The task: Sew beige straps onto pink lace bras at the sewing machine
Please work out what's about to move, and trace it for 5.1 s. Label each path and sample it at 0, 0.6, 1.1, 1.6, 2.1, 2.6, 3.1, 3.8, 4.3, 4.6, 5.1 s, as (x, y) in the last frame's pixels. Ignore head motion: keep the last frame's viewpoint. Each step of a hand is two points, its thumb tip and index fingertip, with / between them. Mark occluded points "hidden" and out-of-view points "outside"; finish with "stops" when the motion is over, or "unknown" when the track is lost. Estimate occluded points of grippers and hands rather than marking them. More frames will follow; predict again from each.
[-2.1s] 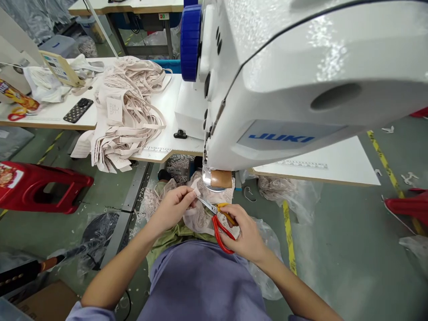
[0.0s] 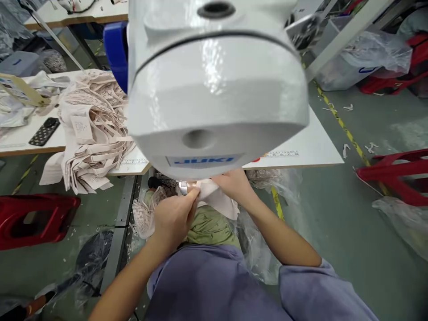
pink lace bra: (213, 196) (212, 194) (208, 193) (207, 198) (209, 198) (204, 203) (211, 232) (185, 234) (221, 240) (218, 244) (198, 257)
beige strap: hidden hidden hidden hidden hidden hidden hidden hidden hidden (254, 113) (228, 216)
left hand: (195, 200)/(196, 192) (191, 192)/(192, 186) (186, 193)/(186, 187) (186, 194)/(188, 190) (190, 196)/(193, 193) (184, 197)/(188, 192) (198, 225)/(199, 226) (158, 215)/(164, 224) (225, 221)/(221, 229) (211, 218)/(205, 228) (210, 228)/(203, 232)
right hand: (206, 171)/(210, 169) (203, 163)/(205, 165) (199, 161)/(198, 161) (205, 167)/(201, 167) (208, 171)/(204, 172) (209, 175)/(203, 178) (210, 248)/(212, 246) (245, 217)/(239, 218) (246, 153)/(246, 149) (250, 126)/(256, 126) (205, 225)/(207, 228)

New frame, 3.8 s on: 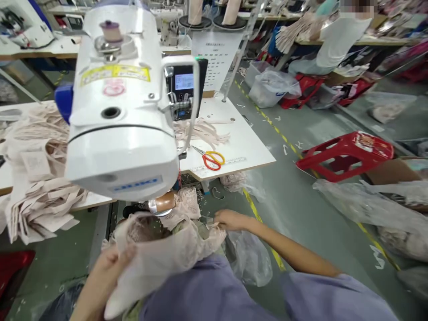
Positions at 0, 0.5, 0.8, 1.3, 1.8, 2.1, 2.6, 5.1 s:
pink lace bra: (164, 257) (196, 252) (192, 256) (173, 276) (180, 270) (178, 261) (184, 248) (167, 236)
beige strap: hidden hidden (205, 133) (196, 226) (184, 230) (186, 218) (179, 225) hidden
left hand: (131, 243)/(139, 251) (197, 232)/(196, 240) (182, 232)/(181, 244) (180, 241)/(176, 248) (178, 239)/(177, 249) (172, 237)/(172, 243) (176, 239)/(175, 245) (160, 206)/(167, 207)
right hand: (218, 223)/(214, 225) (206, 166)/(206, 162) (205, 143)/(209, 143) (177, 240)/(180, 242) (181, 221)/(180, 221) (185, 233)/(181, 235) (177, 226)/(174, 231) unknown

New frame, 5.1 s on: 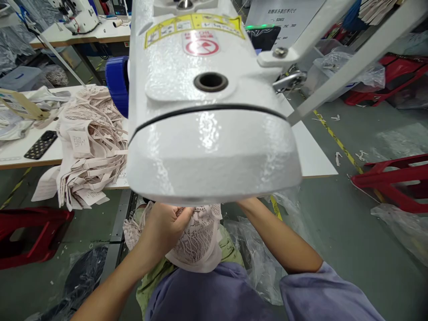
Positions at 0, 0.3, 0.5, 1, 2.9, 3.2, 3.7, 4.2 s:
pink lace bra: (197, 239) (203, 234) (209, 226) (212, 226) (218, 222) (210, 221) (204, 221) (208, 217)
left hand: (191, 205)/(197, 206) (187, 210)/(192, 207) (183, 213)/(188, 208) (188, 218)/(194, 210) (200, 219)/(199, 199) (186, 211)/(177, 195) (190, 212)/(177, 197) (191, 210)/(177, 194)

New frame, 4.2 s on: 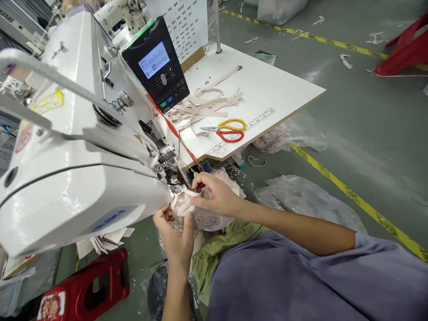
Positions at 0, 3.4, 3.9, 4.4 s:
pink lace bra: (201, 212) (323, 232) (285, 199) (225, 232)
right hand: (190, 200)/(195, 191) (325, 236)/(318, 228) (277, 195)/(281, 178) (227, 220)/(221, 219)

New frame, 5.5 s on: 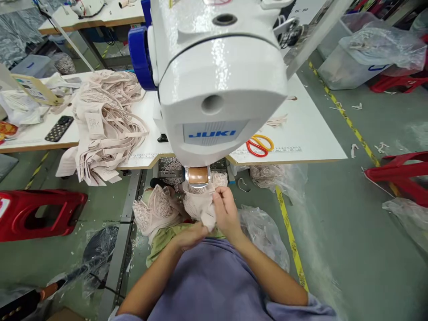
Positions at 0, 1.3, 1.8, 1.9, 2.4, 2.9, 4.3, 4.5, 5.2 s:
pink lace bra: (202, 209) (191, 203) (187, 200) (187, 199) (188, 201) (190, 202) (197, 200) (197, 198) (189, 201)
beige strap: hidden (210, 204) (204, 196) hidden hidden hidden (222, 202) (222, 200) (219, 185)
right hand: (216, 192)/(214, 193) (219, 206)/(218, 206) (206, 207)/(203, 205) (206, 203)/(202, 201) (212, 209)/(212, 211) (211, 211)/(214, 217) (214, 206)/(212, 208) (213, 204)/(210, 206) (211, 193)/(206, 194)

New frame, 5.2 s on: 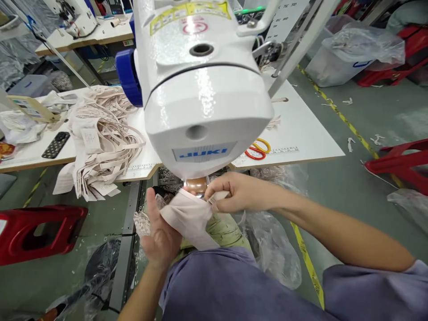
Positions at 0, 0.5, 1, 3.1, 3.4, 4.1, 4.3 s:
pink lace bra: (189, 217) (182, 192) (183, 192) (180, 203) (186, 197) (183, 193) (184, 193)
left hand: (145, 238)/(154, 191) (191, 208)/(200, 190) (193, 206)/(201, 187) (198, 201)/(195, 179) (199, 201)/(196, 179) (195, 202)/(194, 180) (198, 203)/(186, 178)
right hand: (211, 206)/(206, 207) (208, 184)/(210, 192) (207, 181)/(205, 183) unknown

